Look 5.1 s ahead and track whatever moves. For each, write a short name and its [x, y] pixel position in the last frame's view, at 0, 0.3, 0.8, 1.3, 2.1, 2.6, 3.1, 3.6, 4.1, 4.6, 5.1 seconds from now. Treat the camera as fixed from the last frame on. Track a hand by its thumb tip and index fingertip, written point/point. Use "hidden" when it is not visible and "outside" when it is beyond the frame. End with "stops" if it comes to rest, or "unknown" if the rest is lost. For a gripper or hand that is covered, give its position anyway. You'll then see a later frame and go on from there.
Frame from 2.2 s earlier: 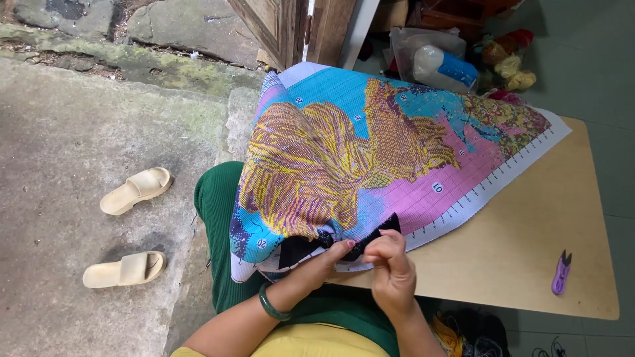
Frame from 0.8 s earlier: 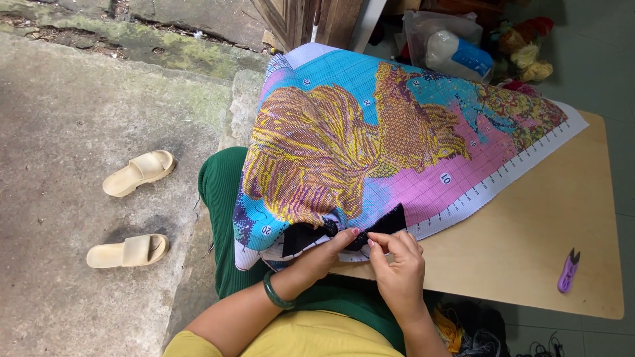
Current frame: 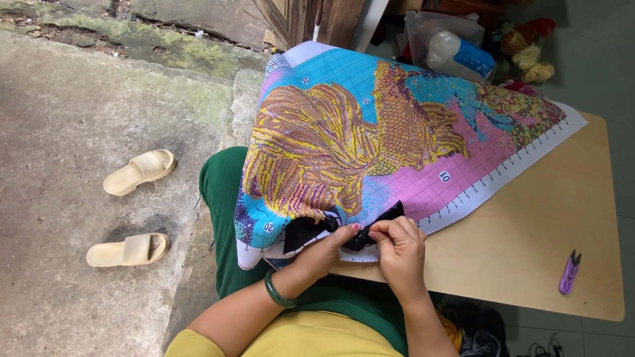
sewing needle with thread: [366, 231] [367, 230] [368, 230] [366, 228] [388, 244] [390, 240] hidden hidden hidden hidden hidden
right hand: [373, 231]/[371, 233] [376, 230]/[371, 232] [380, 228]/[371, 230] [373, 229]/[371, 232] [395, 243]/[392, 247] [393, 242]/[392, 243] [347, 281]/[346, 280] [341, 275]/[341, 275] [336, 275]/[336, 275] stops

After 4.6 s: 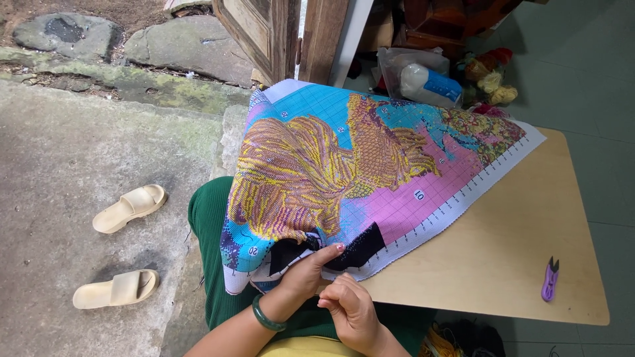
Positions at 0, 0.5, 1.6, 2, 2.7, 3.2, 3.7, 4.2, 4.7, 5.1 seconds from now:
right hand: [320, 299]/[321, 300] [319, 298]/[319, 300] [304, 296]/[306, 296] [303, 294]/[306, 294] [305, 295]/[307, 295] [307, 292]/[309, 292] [307, 292]/[309, 292] [307, 291]/[309, 293] [306, 292]/[308, 292] [319, 287]/[318, 288]

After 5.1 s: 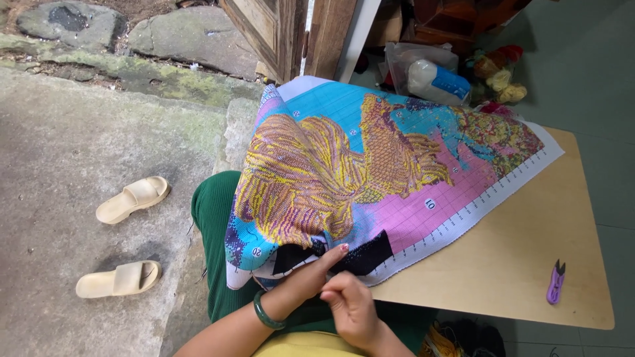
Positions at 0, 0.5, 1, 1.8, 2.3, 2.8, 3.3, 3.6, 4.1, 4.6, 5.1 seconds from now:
sewing needle with thread: hidden [365, 260] [356, 264] [352, 262] [354, 261] [358, 259] [358, 258] [357, 259] [354, 264] [362, 260] [359, 260]
left hand: [342, 253]/[350, 247] [345, 259]/[351, 261] [346, 259]/[355, 254] [346, 260]/[356, 253] [345, 255]/[356, 241] [359, 255]/[356, 247] [357, 254]/[356, 244] [350, 251]/[355, 248] [349, 257]/[359, 255] stops
right hand: [326, 292]/[325, 293] [372, 267]/[368, 260] [366, 270]/[361, 263] [362, 269]/[356, 261] [364, 263]/[360, 264] [359, 258]/[359, 260] [360, 257]/[359, 259] [357, 263]/[360, 248] [370, 269]/[366, 277] [373, 264]/[365, 259] [372, 266]/[363, 261]

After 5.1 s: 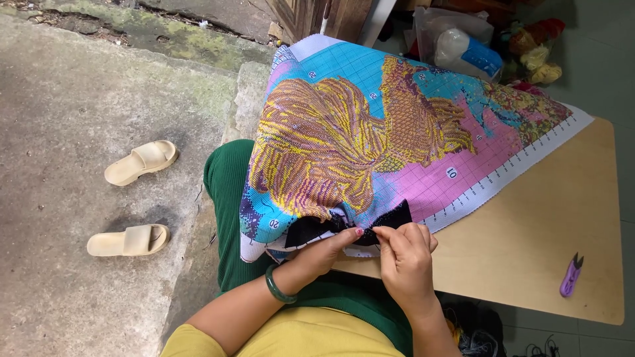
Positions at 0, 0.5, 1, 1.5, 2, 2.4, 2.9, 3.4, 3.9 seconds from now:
left hand: [359, 231]/[367, 227] [360, 231]/[366, 228] [360, 223]/[367, 213] [349, 215]/[363, 202] [359, 223]/[363, 216] stops
right hand: [384, 236]/[374, 230] [382, 238]/[373, 229] [380, 228]/[373, 229] [380, 228]/[373, 228] [378, 227]/[372, 228] [372, 238]/[383, 227] [365, 243]/[379, 230] [376, 231]/[372, 231] [376, 227]/[372, 229]

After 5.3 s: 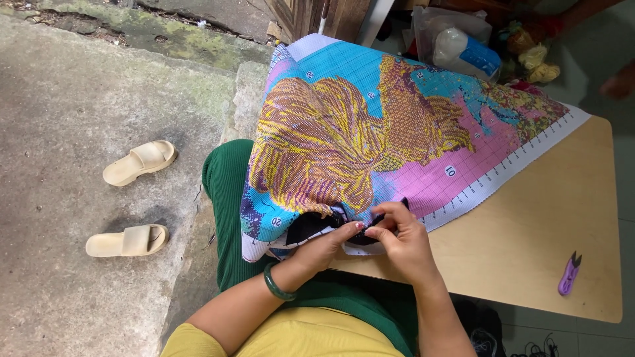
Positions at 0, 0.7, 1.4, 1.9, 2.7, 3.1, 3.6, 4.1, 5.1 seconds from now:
sewing needle with thread: [367, 227] [357, 282] [366, 234] [366, 229] [369, 228] [367, 227] [366, 227] [367, 226] [334, 265]
left hand: [365, 221]/[369, 213] [350, 221]/[357, 214] [356, 227]/[360, 231] [357, 226]/[366, 224] [357, 223]/[364, 212] [370, 214]/[360, 214] [373, 215]/[366, 212] [368, 215]/[364, 210] [351, 223]/[363, 220]
right hand: [366, 230]/[370, 214] [358, 272]/[360, 279] [378, 239]/[371, 236] [375, 238]/[370, 230] [378, 230]/[374, 231] [370, 226]/[372, 230] [369, 224]/[370, 228] [370, 224]/[371, 227] [337, 268]/[335, 279]

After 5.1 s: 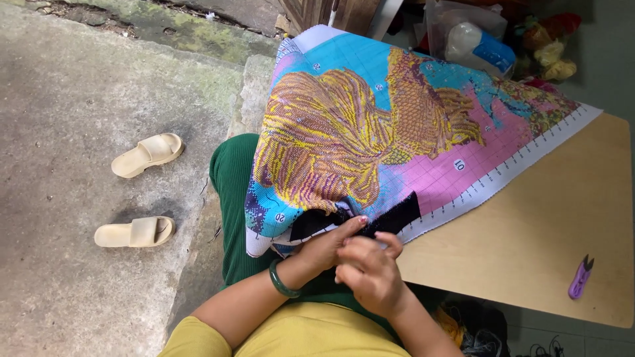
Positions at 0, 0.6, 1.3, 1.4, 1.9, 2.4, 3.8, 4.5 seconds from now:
sewing needle with thread: [339, 262] [372, 231] [371, 225] [371, 225] [371, 224] [372, 222] [388, 230] [373, 232]
left hand: [357, 220]/[369, 217] [360, 222]/[363, 223] [362, 224]/[371, 218] [363, 225]/[370, 219] [376, 211]/[369, 208] [378, 215]/[371, 212] [363, 223]/[364, 210] [364, 225]/[367, 217]
right hand: [342, 265]/[340, 276] [381, 235]/[376, 230] [381, 234]/[375, 226] [380, 233]/[374, 225] [376, 221]/[378, 225] [375, 221]/[377, 224] [397, 231]/[390, 229] [375, 237]/[374, 232]

